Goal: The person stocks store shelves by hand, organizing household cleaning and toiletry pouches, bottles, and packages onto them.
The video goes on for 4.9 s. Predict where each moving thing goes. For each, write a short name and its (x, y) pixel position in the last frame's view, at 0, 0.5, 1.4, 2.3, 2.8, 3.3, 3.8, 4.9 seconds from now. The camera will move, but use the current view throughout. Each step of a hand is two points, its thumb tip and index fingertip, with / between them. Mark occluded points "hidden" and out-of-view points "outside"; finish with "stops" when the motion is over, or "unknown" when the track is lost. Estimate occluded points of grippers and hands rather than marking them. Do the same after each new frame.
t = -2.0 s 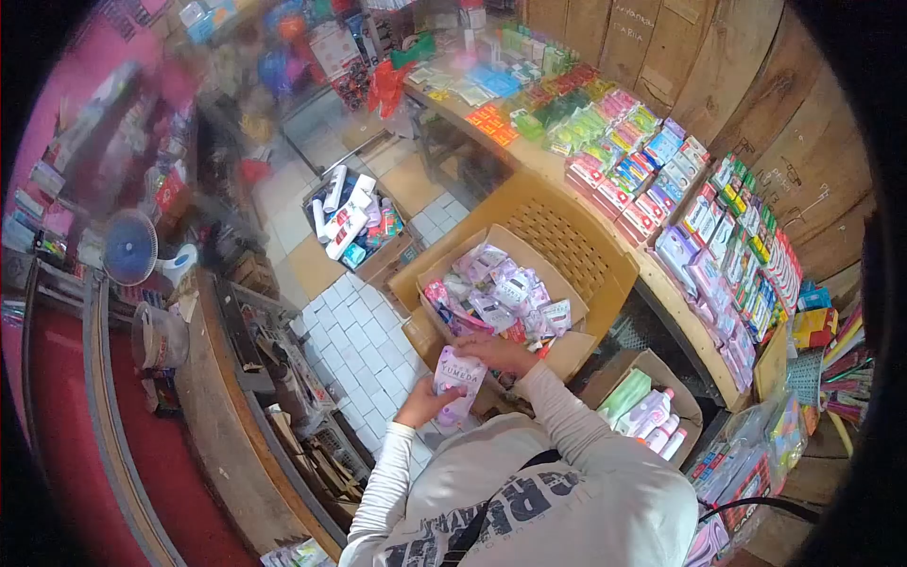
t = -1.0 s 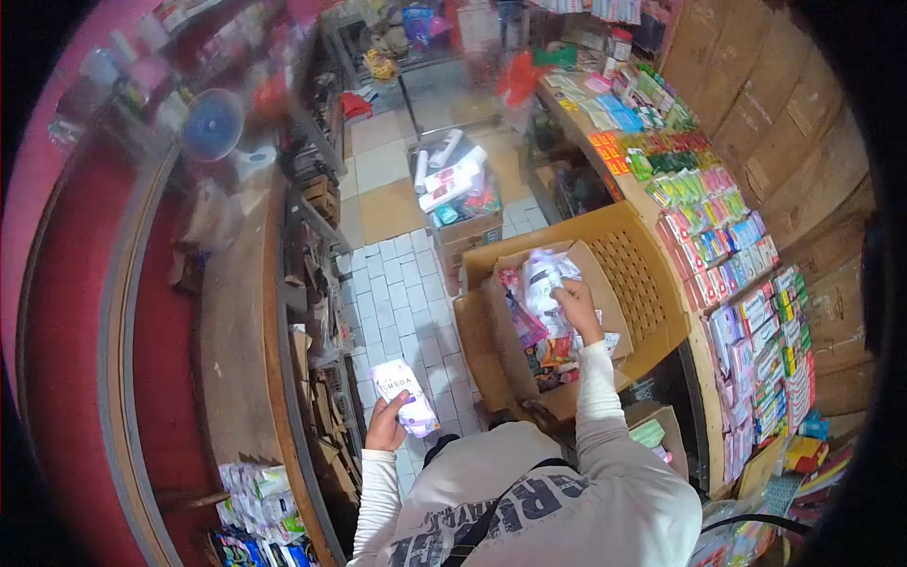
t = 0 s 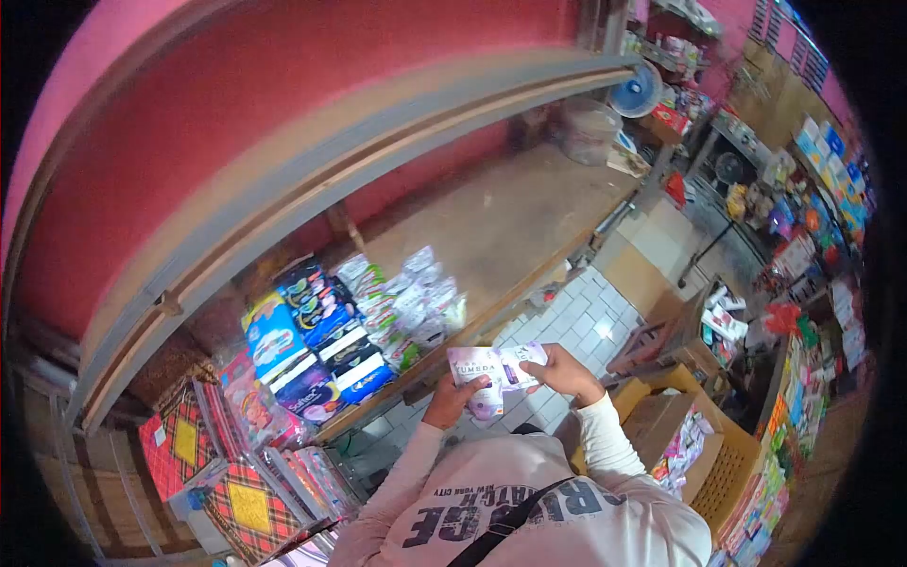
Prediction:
purple and white refill pouch: (478, 380) (396, 374) (382, 376) (428, 270) (408, 233) (410, 261) (404, 253) hidden
purple and white refill pouch: (522, 364) (411, 247) (400, 280) (410, 262) (419, 247) (419, 247) (419, 247) hidden
left hand: (483, 379)/(485, 370) (398, 371)/(398, 362) (386, 374)/(381, 365) (436, 292)/(428, 285) (400, 277)/(390, 273) (405, 284)/(395, 278) (394, 293)/(387, 288) (504, 421)/(503, 412)
right hand: (521, 365)/(516, 365) (431, 237)/(418, 230) (388, 269)/(383, 271) (431, 247)/(431, 244) (413, 222)/(412, 219) (413, 253)/(406, 255) (411, 244)/(403, 239) (599, 462)/(597, 459)

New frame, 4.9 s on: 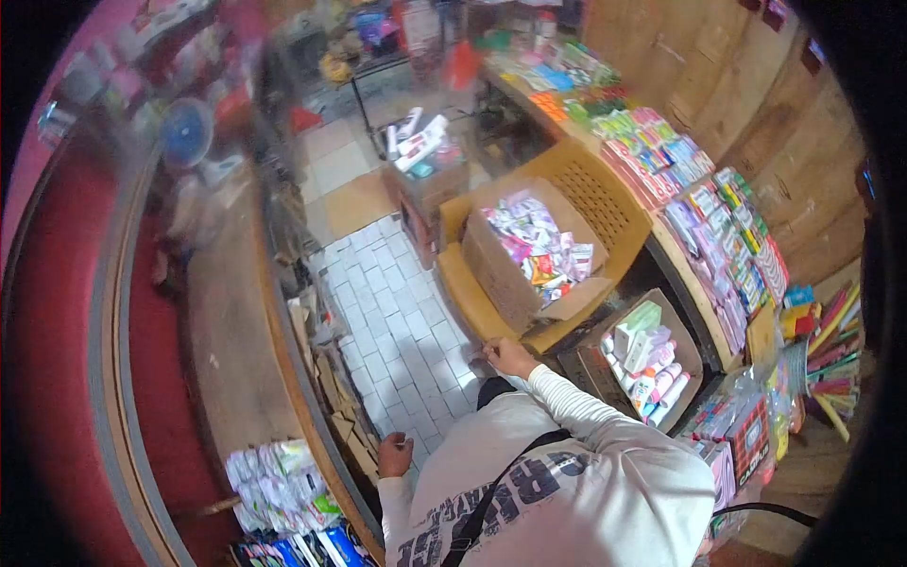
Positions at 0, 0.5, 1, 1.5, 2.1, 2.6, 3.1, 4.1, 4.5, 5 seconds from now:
purple and white refill pouch: hidden hidden (546, 235) (519, 222) (440, 276) (425, 293) (427, 277) (375, 504) (323, 542) (307, 558)
purple and white refill pouch: hidden hidden hidden (530, 188) (530, 188) (523, 197) (504, 185) (341, 501) (230, 514) (193, 497)
left hand: (410, 440)/(403, 435) (443, 347)/(434, 341) (449, 316)/(441, 310) (498, 251)/(484, 221) (444, 278)/(441, 268) (425, 293)/(425, 289) (433, 274)/(437, 270) (391, 499)/(359, 484) (319, 533)/(314, 519) (300, 557)/(293, 542)
right hand: (490, 352)/(488, 351) (545, 253)/(546, 252) (537, 255)/(536, 249) (524, 213)/(523, 221) (524, 212)/(519, 217) (516, 211)/(515, 219) (519, 206)/(515, 207) (353, 472)/(353, 472) (226, 473)/(237, 473) (193, 477)/(191, 478)

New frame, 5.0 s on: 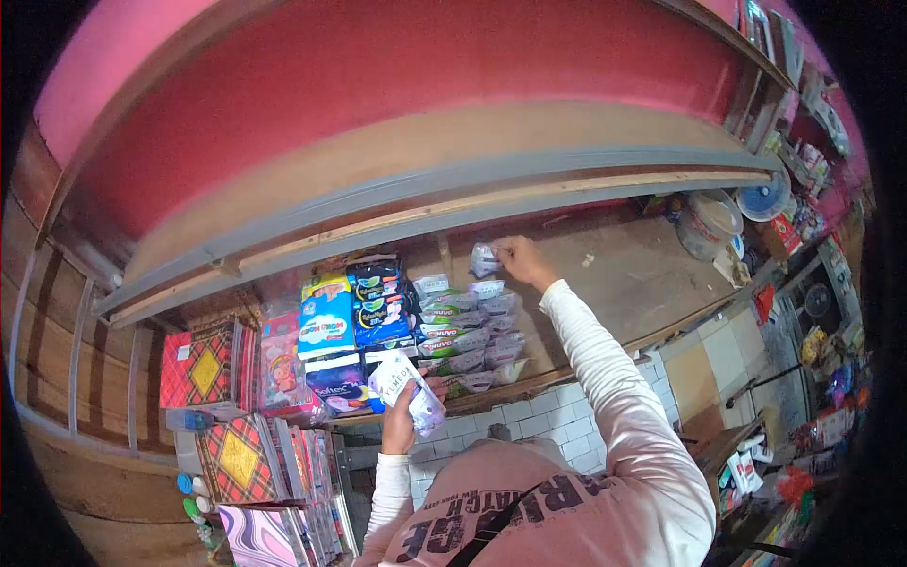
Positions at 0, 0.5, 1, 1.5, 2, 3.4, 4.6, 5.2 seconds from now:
purple and white refill pouch: (407, 391) (394, 407) (413, 389) (507, 357) (526, 250) (483, 275) hidden hidden
purple and white refill pouch: (485, 261) (467, 276) (489, 287) (489, 287) (489, 287) (489, 287) hidden hidden
left hand: (408, 383)/(423, 371) (391, 399)/(407, 387) (423, 385)/(433, 376) (514, 361)/(523, 356) (483, 368)/(489, 359) (469, 379)/(471, 369) (521, 486)/(525, 471) (613, 524)/(619, 512)
right hand: (498, 251)/(493, 245) (463, 283)/(460, 280) (475, 274)/(471, 267) (518, 340)/(519, 340) (539, 242)/(539, 243) (543, 313)/(526, 316) (614, 549)/(609, 545) outside

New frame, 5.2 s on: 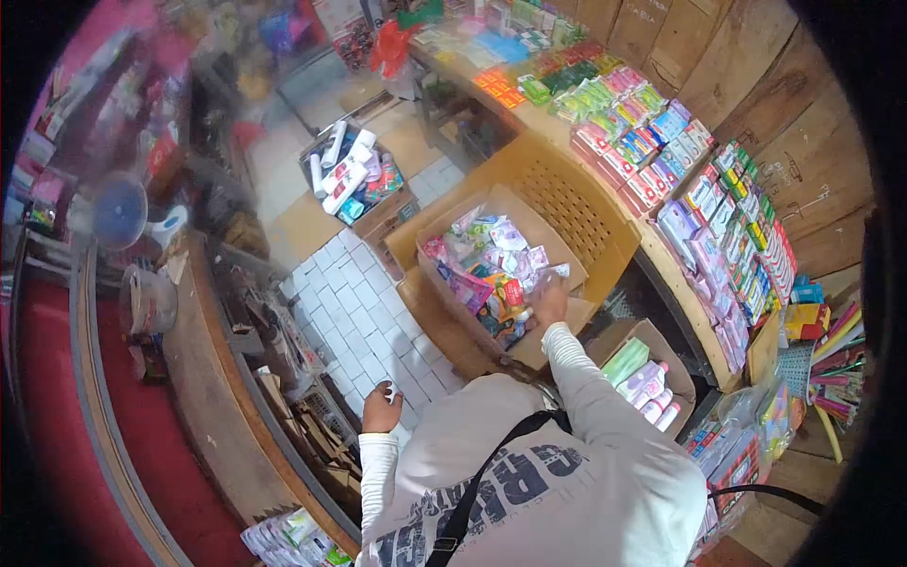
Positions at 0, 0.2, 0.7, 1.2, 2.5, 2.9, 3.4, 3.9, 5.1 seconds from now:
pink and white refill pouch: (554, 276) (547, 276) (548, 282) (471, 328) (392, 350) (363, 396) (318, 504) outside (339, 562)
pink and white refill pouch: hidden hidden hidden hidden (478, 309) (431, 372) (342, 437) (297, 502) (294, 498)
left hand: (400, 394)/(389, 385) (405, 390)/(395, 379) (415, 367)/(409, 354) (473, 349)/(470, 337) (409, 358)/(410, 338) (379, 390)/(371, 371) (321, 491)/(313, 477) (349, 563)/(344, 554) (333, 559)/(329, 553)
right hand: (540, 289)/(545, 275) (554, 268)/(556, 254) (547, 284)/(556, 278) (493, 286)/(484, 300) (472, 295)/(466, 286) (387, 381)/(387, 378) (330, 466)/(327, 463) (276, 522)/(272, 525) (275, 512)/(272, 514)

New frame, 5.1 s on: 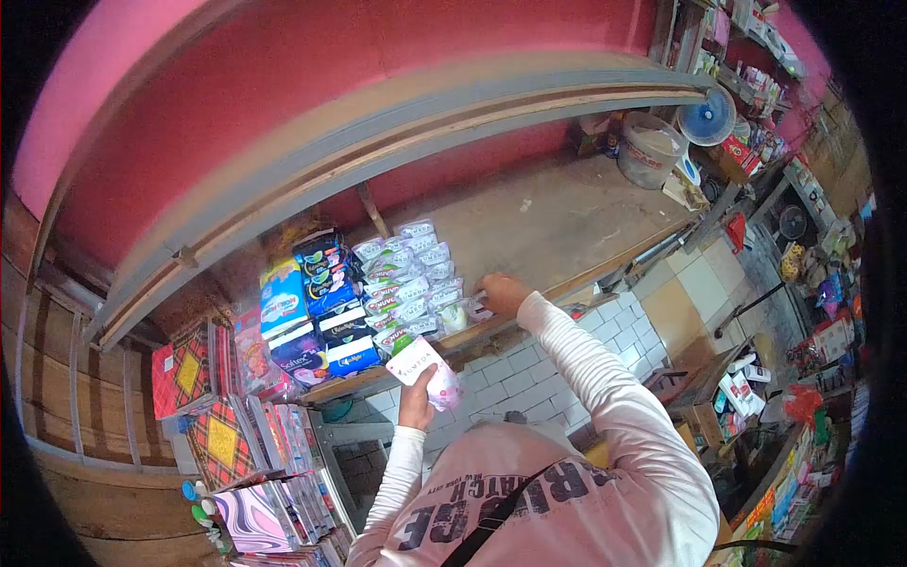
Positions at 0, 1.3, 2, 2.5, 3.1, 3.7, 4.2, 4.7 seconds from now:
pink and white refill pouch: (425, 373) (482, 283) (470, 289) (478, 293) stops
red and white refill pouch: hidden hidden hidden hidden hidden hidden (594, 540) (622, 560)
left hand: (434, 369)/(435, 360) (468, 313)/(455, 301) (466, 313)/(450, 296) (472, 393)/(472, 382) (447, 417)/(446, 406) (527, 439)/(526, 429) (548, 439)/(548, 429) (607, 485)/(610, 478)
right hand: (487, 299)/(480, 290) (488, 270)/(487, 271) (473, 284)/(468, 279) (561, 352)/(557, 354) (575, 517)/(574, 513) (594, 538)/(600, 539) (597, 541)/(597, 547) (629, 564)/(627, 564)

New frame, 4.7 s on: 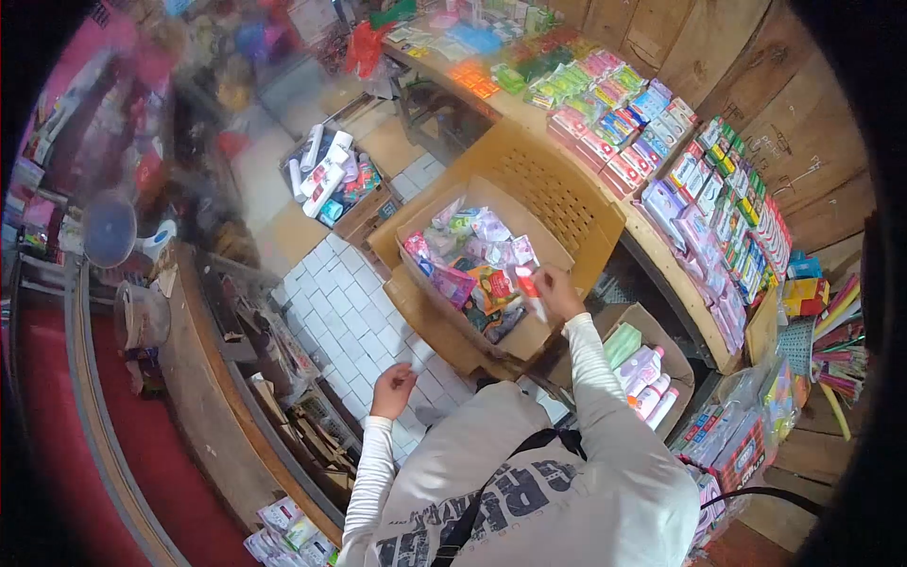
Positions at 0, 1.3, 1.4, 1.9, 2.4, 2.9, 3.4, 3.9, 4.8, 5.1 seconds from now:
red and white refill pouch: (530, 292) (390, 386) (392, 393) (349, 422) (316, 488) (303, 545) outside (221, 516) (249, 552) outside
purple and white refill pouch: (502, 255) (488, 240) (483, 244) (324, 390) (281, 476) (264, 518) (283, 544) (301, 566) (235, 564) outside
left hand: (414, 376)/(410, 367) (373, 387)/(379, 379) (368, 393)/(378, 380) (323, 412)/(332, 389) (295, 480)/(298, 463) (288, 532)/(283, 515) (268, 536)/(263, 529) (306, 558)/(319, 566) (249, 551)/(243, 553) outside
right hand: (536, 280)/(537, 280) (498, 244)/(501, 245) (486, 249)/(484, 248) (361, 404)/(352, 396) (315, 489)/(299, 481) (292, 552)/(271, 547) (242, 559)/(239, 562) (212, 511)/(212, 512) (236, 548)/(236, 547) (244, 539)/(234, 540)

